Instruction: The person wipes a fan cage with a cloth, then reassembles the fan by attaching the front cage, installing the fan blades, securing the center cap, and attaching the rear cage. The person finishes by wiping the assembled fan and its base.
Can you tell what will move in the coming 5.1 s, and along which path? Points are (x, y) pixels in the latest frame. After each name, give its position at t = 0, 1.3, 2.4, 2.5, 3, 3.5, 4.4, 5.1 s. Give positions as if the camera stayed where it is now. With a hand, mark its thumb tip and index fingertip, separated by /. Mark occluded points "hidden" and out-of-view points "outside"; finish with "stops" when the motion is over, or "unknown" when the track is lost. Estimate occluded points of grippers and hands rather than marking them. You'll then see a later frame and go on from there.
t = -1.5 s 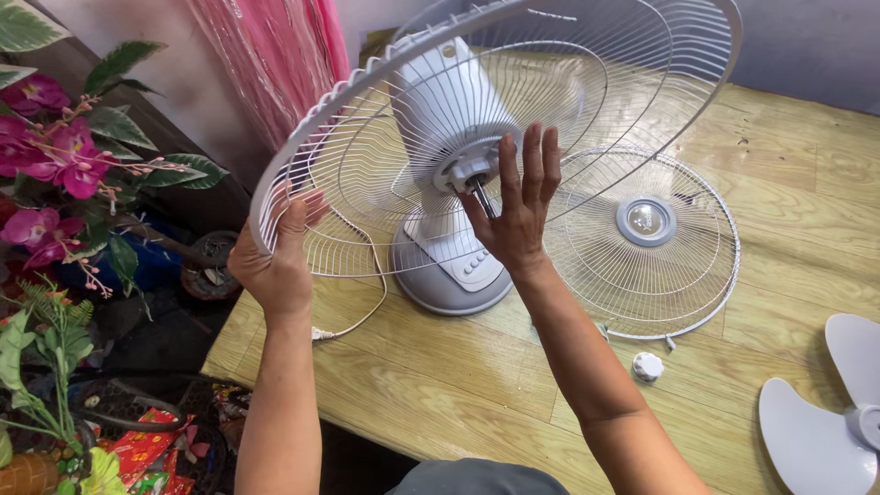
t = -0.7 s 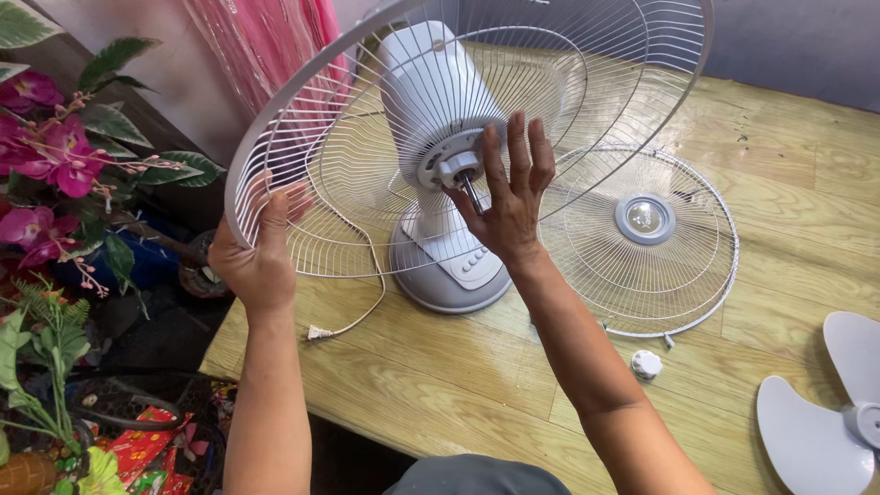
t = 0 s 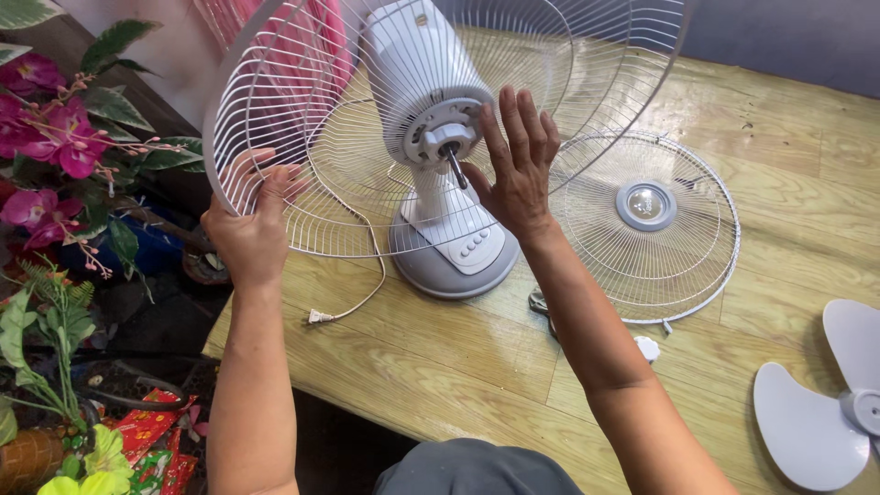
white desk fan body: (433, 148) (446, 156) (437, 160) (437, 159) (424, 161) (418, 161) (429, 107) (429, 107)
deep wire rear fan cage: (443, 110) (452, 115) (441, 120) (441, 120) (434, 128) (437, 129) (450, 118) (453, 119)
left hand: (283, 168)/(272, 151) (294, 148)/(285, 131) (288, 159)/(280, 143) (287, 160)/(276, 144) (290, 167)/(281, 150) (293, 170)/(287, 154) (432, 189)/(442, 164) (442, 155)/(454, 133)
right hand: (454, 165)/(485, 112) (468, 171)/(493, 130) (451, 190)/(485, 178) (454, 206)/(489, 193) (453, 171)/(469, 145) (465, 170)/(474, 130) (447, 163)/(451, 130) (443, 175)/(475, 144)

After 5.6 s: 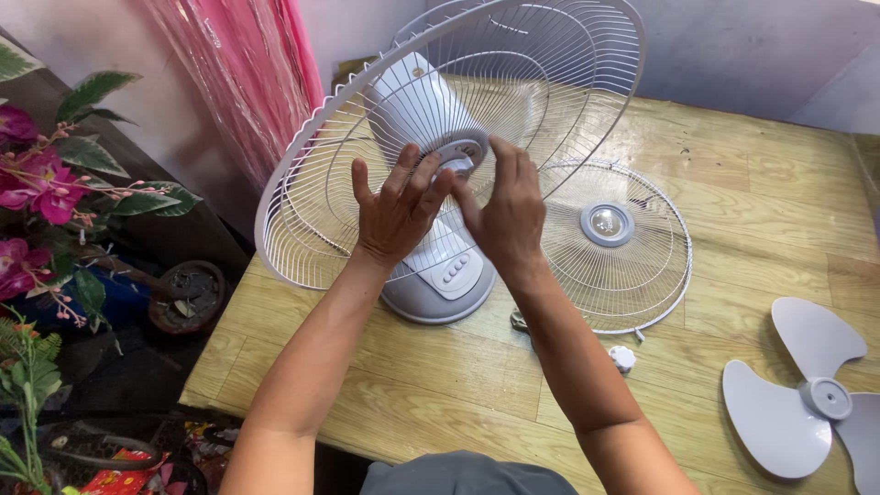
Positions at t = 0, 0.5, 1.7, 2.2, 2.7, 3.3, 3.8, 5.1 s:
left hand: (443, 184)/(445, 169) (440, 183)/(447, 176) (443, 185)/(445, 182) (438, 182)/(443, 181) (444, 185)/(441, 178) (438, 186)/(441, 178) (441, 186)/(441, 180) (417, 205)/(435, 160)
right hand: (453, 178)/(486, 156) (461, 172)/(462, 199) (439, 184)/(462, 167) (436, 193)/(465, 152) (470, 154)/(474, 161) (436, 175)/(458, 167) (439, 176)/(468, 174) (433, 174)/(457, 163)

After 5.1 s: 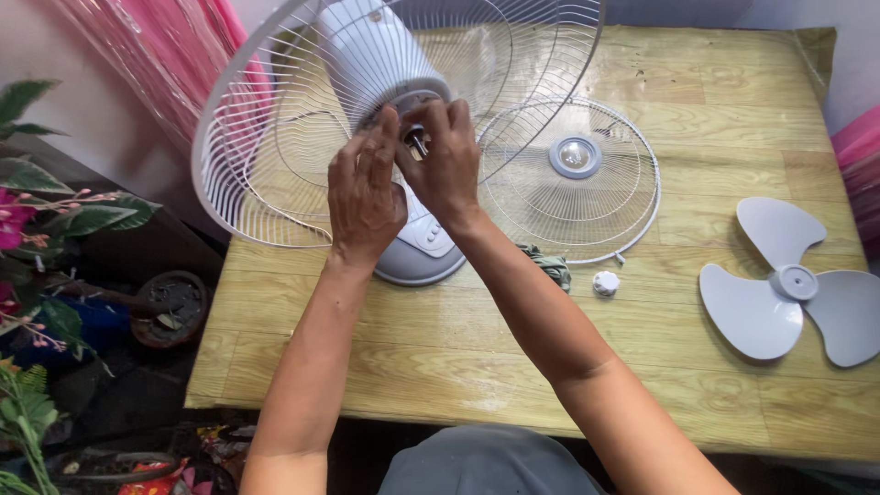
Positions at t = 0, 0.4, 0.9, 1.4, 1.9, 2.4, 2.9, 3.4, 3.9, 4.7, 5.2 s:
white desk fan body: (385, 89) (385, 89) (385, 89) (385, 89) (385, 89) (385, 89) (385, 89) (385, 89) (411, 162) (587, 143) (559, 97)
deep wire rear fan cage: (401, 94) (387, 114) (387, 114) (387, 114) (387, 114) (387, 114) (387, 114) (387, 114) (426, 121) (581, 88) (583, 84)
white plastic cage lock nut: (414, 127) (592, 86) stops
three-blade fan propeller: (793, 283) (793, 283) (800, 250) (803, 252) (674, 160) (556, 178) (547, 176) (537, 191) (532, 163) (716, 116) (696, 100)
left hand: (384, 169)/(391, 115) (545, 202)/(574, 176) (702, 263)/(734, 244) (672, 227)/(697, 208) (483, 146)/(473, 140) (418, 144)/(429, 134) (414, 149)/(445, 142) (374, 130)/(318, 98) (329, 132)/(322, 84) (622, 75)/(612, 35) (687, 136)/outside
right hand: (393, 134)/(415, 117) (533, 181)/(541, 149) (752, 264)/(793, 250) (760, 254)/(797, 238) (652, 162)/(650, 139) (556, 176)/(542, 166) (552, 178)/(545, 156) (529, 210)/(541, 177) (521, 180)/(527, 153) (674, 151)/(694, 100) (662, 131)/(688, 79)

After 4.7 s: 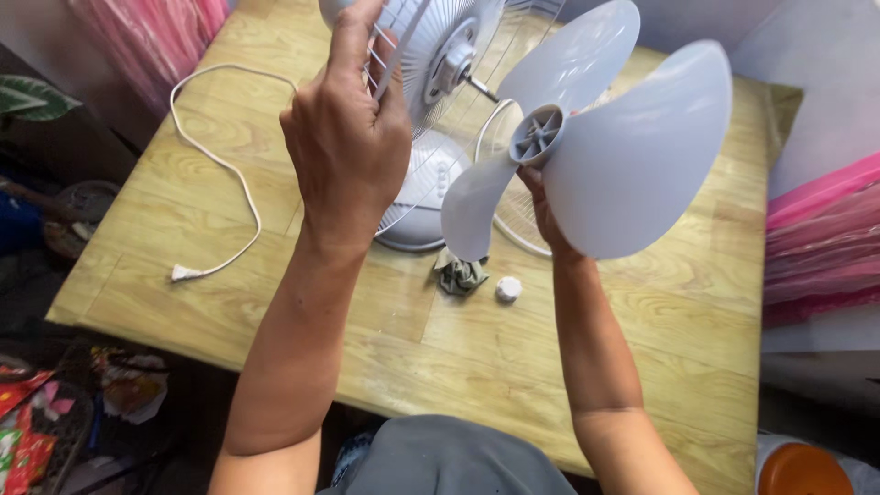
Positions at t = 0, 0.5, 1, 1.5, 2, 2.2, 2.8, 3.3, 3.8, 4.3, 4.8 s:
white desk fan body: (419, 131) (394, 75) (368, 57) (387, 118) (394, 108) (391, 99) (392, 72) (384, 82) (375, 70) (406, 54) (406, 54)
deep wire rear fan cage: (447, 76) (444, 69) (456, 82) (480, 94) (490, 94) (495, 103) (494, 113) (486, 104) (491, 97) (468, 34) (468, 34)
three-blade fan propeller: (538, 136) (524, 121) (521, 115) (514, 119) (508, 113) (507, 111) (501, 109) (495, 130) (492, 122) (494, 104) (469, 104)
left hand: (394, 49)/outside (435, 132)/outside (426, 126)/outside (424, 26)/outside (426, 44)/(434, 12) (429, 43)/(437, 12) (424, 38)/(431, 8) (421, 48)/(429, 21) (424, 52)/(435, 24) (407, 59)/outside (490, 154)/(471, 83)
right hand: (534, 171)/(566, 125) (523, 146)/(560, 100) (506, 130)/(541, 89) (526, 114)/(519, 96) (524, 129)/(524, 96) (520, 120)/(522, 92) (497, 134)/(514, 100) (490, 147)/(504, 122) (479, 135)/(488, 113) (488, 148)/(509, 99) (540, 110)/(544, 90)

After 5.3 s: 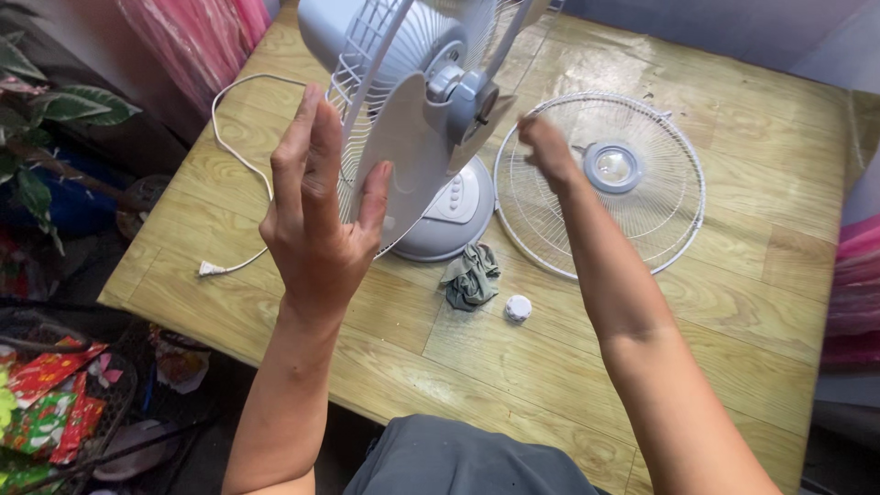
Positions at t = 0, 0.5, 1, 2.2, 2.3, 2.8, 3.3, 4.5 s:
deep wire rear fan cage: (413, 76) (413, 76) (413, 76) (413, 76) (413, 76) (400, 49) (406, 65) (399, 76)
small white blade cap: (517, 308) (517, 308) (517, 308) (485, 143) (474, 140) (460, 138) stops
left hand: (391, 162)/(331, 121) (288, 156)/(172, 101) (462, 235)/(486, 220) (411, 193)/(420, 132) (404, 199)/(382, 120) (368, 203)/(334, 92) (378, 204)/(347, 108) (368, 204)/(336, 113)
right hand: (519, 134)/(520, 118) (421, 259)/(425, 229) (496, 295)/(493, 265) (485, 176)/(512, 140) (484, 175)/(509, 140) (479, 173)/(506, 145) (471, 168)/(492, 135) (494, 163)/(504, 140)

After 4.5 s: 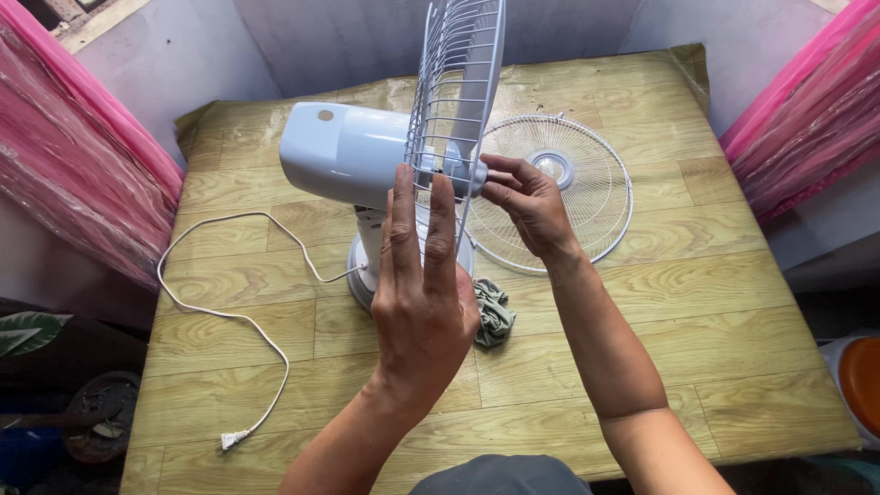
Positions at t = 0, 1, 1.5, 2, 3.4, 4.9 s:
deep wire rear fan cage: (451, 138) (466, 138) (451, 156) (448, 151) stops
three-blade fan propeller: (462, 168) (462, 168) (445, 193) (443, 185) (441, 180) (424, 170)
small white blade cap: (477, 176) (577, 197) (558, 218) (555, 215) (543, 205) (529, 199)
left hand: (448, 258)/(437, 184) (426, 206)/(420, 178) (392, 230)/(374, 216) (394, 224)/(375, 211) (391, 219)/(374, 207) (392, 245)/(380, 206)
right hand: (496, 185)/(491, 163) (494, 210)/(506, 168) (483, 224)/(497, 192) (474, 216)/(488, 185) (468, 218)/(487, 180) (457, 203)/(477, 172)

